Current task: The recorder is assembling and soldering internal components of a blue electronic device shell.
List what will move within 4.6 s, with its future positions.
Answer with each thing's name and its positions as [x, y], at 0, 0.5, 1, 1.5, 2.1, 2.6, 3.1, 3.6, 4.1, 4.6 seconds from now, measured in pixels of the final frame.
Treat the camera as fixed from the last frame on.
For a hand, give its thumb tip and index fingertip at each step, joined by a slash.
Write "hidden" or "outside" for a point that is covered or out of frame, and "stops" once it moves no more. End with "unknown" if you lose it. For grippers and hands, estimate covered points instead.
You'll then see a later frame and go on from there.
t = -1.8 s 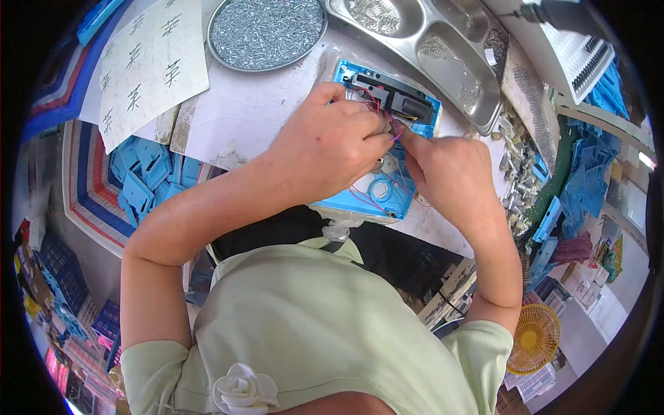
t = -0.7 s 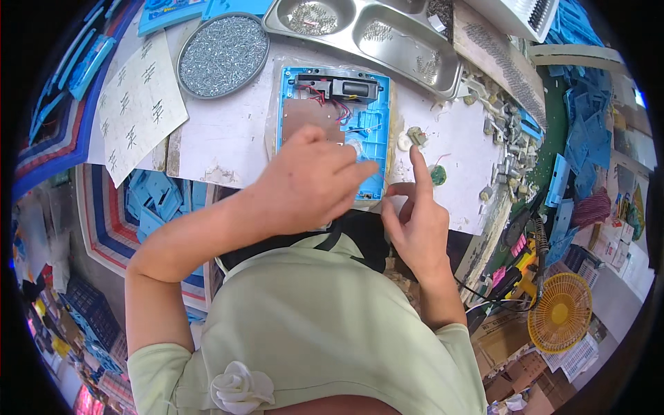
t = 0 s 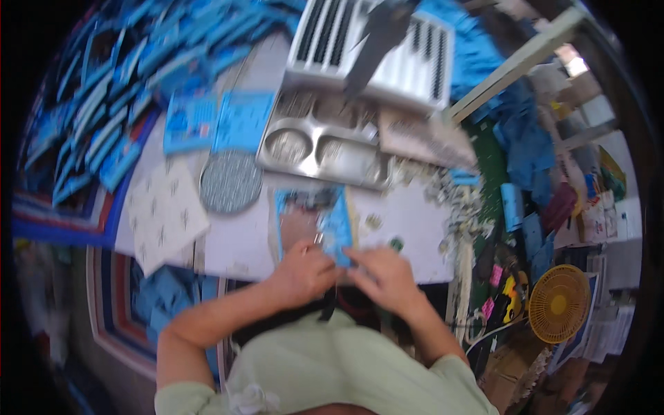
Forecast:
small round black speaker: hidden hidden hidden hidden hidden hidden [413, 200] [333, 254] [331, 257] [327, 259]
left hand: [329, 279]/[339, 273] [281, 268]/[277, 266] [282, 318]/[284, 311] [287, 287]/[287, 279] [287, 290]/[291, 281] [281, 288]/[285, 277] stops
right hand: [350, 274]/[347, 251] [305, 278]/[302, 262] [296, 288]/[297, 269] [381, 151]/[384, 149] [428, 51]/[428, 49] [436, 163]/[435, 157] [407, 202]/[412, 194] [336, 261]/[341, 244] [331, 264]/[335, 254] [329, 266]/[331, 255]

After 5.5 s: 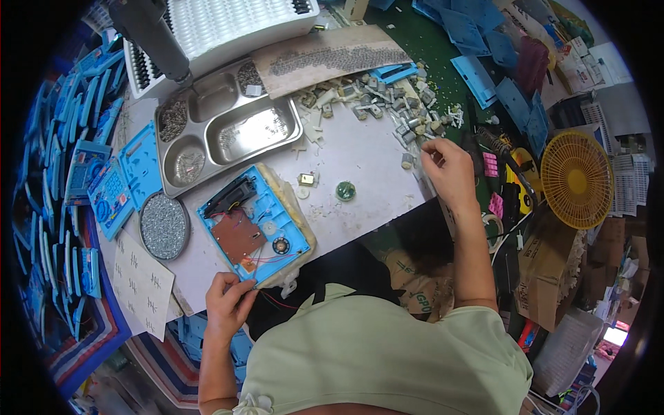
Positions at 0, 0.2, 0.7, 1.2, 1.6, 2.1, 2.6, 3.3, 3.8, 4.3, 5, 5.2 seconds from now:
handful of white plastic parts: hidden hidden hidden hidden hidden hidden hidden hidden [565, 273] [519, 230] [331, 121] [336, 121]
left hand: [253, 292]/[250, 282] [253, 297]/[246, 284] [245, 290]/[239, 278] [253, 273]/[250, 268] [256, 279]/[254, 273] [259, 277]/[256, 271] [260, 276]/[258, 270] [263, 272]/[262, 267] [242, 271]/[242, 263] [254, 276]/[252, 269] [263, 289]/[256, 278] [260, 289]/[255, 280]
right hand: [428, 153]/[428, 147] [448, 127]/[449, 118] [444, 202]/[449, 185] [554, 261]/[559, 256] [551, 255]/[556, 252] [545, 248]/[550, 245] [541, 250]/[547, 247] [546, 270]/[555, 262] [570, 267]/[576, 269] [639, 209]/[638, 199] [338, 138]/[330, 93] [348, 137]/[333, 96]

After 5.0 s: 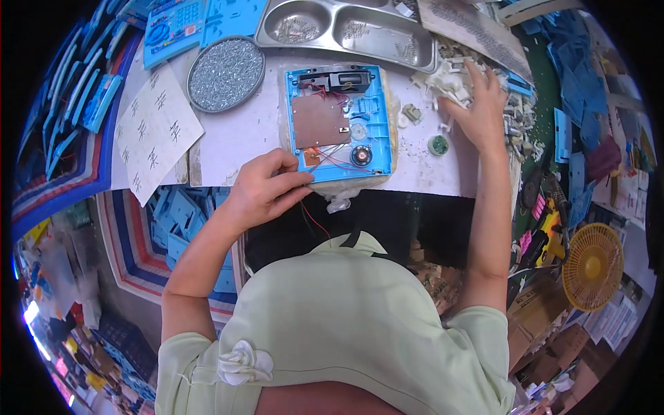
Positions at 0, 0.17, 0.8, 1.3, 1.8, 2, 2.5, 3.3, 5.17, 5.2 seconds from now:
white plastic latch: hidden hidden [463, 98] [483, 118] [463, 102] [406, 147] [405, 175] [427, 147] hidden hidden
small metal spring: hidden hidden hidden hidden [370, 46] [370, 148] [377, 185] hidden hidden hidden
left hand: [303, 193]/[307, 176] [302, 192]/[307, 179] [296, 142]/[303, 126] [406, 52]/[397, 43] [380, 53]/[387, 38] [360, 149]/[372, 147] [364, 169]/[378, 171] [358, 130]/[361, 120] [435, 147]/[418, 141] [431, 148]/[413, 144]
right hand: [448, 100]/[468, 61] [462, 105]/[473, 66] [459, 104]/[463, 94] [484, 128]/[489, 111] [462, 120]/[472, 96] [411, 162]/[418, 134] [406, 187]/[411, 162] [425, 165]/[431, 141] [441, 149]/[455, 119] [443, 152]/[454, 121]

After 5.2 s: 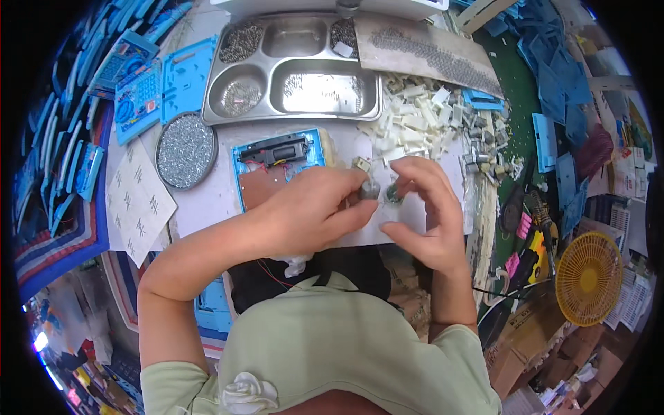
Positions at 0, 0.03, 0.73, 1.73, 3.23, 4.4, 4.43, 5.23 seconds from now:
small silver motor: [369, 189] [368, 193] [438, 197] [443, 186] hidden hidden hidden [440, 167]
left hand: [375, 211]/[362, 204] [371, 213]/[356, 207] [365, 49]/[356, 44] [368, 46]/[368, 38] [401, 76]/[394, 71] [367, 73]/[361, 89] [364, 77]/[358, 90] [244, 224]/[251, 210]
right hand: [383, 211]/[392, 179] [384, 214]/[391, 181] [447, 207]/[453, 206] [448, 197]/[455, 199] [412, 77]/[400, 80] [403, 56]/[411, 59] [404, 55]/[412, 58] [463, 189]/[463, 183]

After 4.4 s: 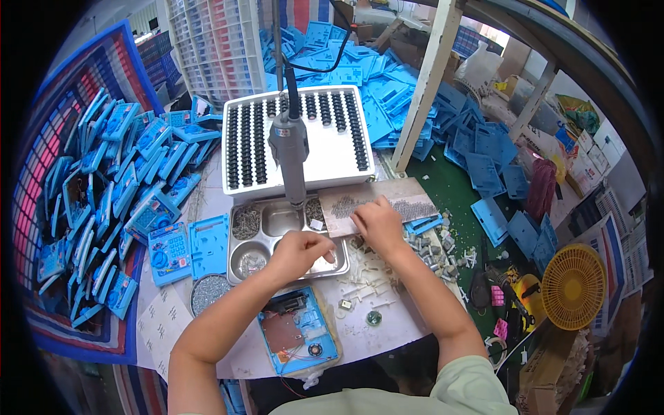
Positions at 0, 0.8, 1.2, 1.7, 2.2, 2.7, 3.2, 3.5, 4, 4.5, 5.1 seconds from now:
small silver motor: hidden [402, 287] [406, 281] [347, 327] [365, 313] [382, 312] [383, 310] [330, 345] [322, 351] [319, 353] [354, 308]
left hand: [330, 244]/[329, 253] [267, 351]/[271, 342] [275, 352]/[273, 344] [333, 333]/[328, 328] [303, 333]/[302, 331] [293, 353]/[295, 346] [309, 357]/[309, 348] [323, 361]/[316, 349] [318, 361]/[311, 348] [313, 361]/[309, 355] [309, 334]/[306, 323]
right hand: [354, 217]/[360, 217] [423, 295]/[422, 291] [409, 288]/[409, 277] [353, 335]/[353, 322] [364, 327]/[362, 303] [390, 319]/[383, 303] [393, 320]/[384, 303] [338, 356]/[327, 332] [330, 360]/[320, 336] [331, 359]/[321, 351] [363, 315]/[363, 298]

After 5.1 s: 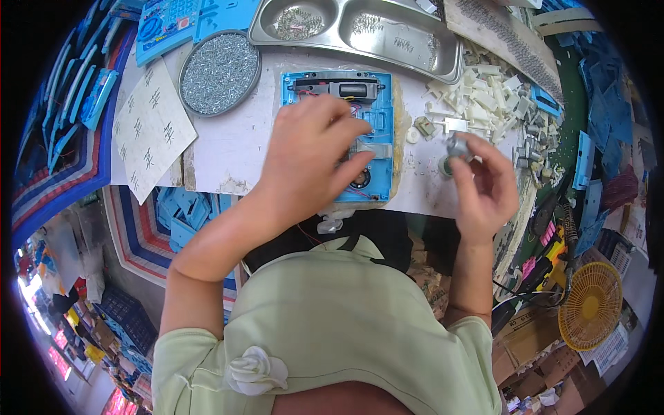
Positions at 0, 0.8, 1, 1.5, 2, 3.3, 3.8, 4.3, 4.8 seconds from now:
small silver motor: [458, 148] [377, 120] [373, 119] [363, 120] [370, 124] [374, 118] stops
black soldering iron: [571, 230] [571, 230] [571, 230] [571, 230] [571, 230] [571, 230] [571, 230] [566, 288] [415, 96]
left hand: [359, 150]/[364, 133] [330, 133]/[324, 123] [350, 118]/[344, 109] [341, 125]/[341, 112] [330, 124]/[331, 114] [356, 115]/[361, 110] [334, 113]/[339, 106] [347, 120]/[348, 112] [355, 119]/[355, 118]
right hand: [452, 161]/[469, 140] [391, 129]/[392, 112] [404, 128]/[406, 108] [364, 127]/[374, 120] [370, 129]/[376, 117] [401, 129]/[414, 129] [552, 274]/[555, 270] [556, 299]/[565, 288] [374, 114]/[392, 55]

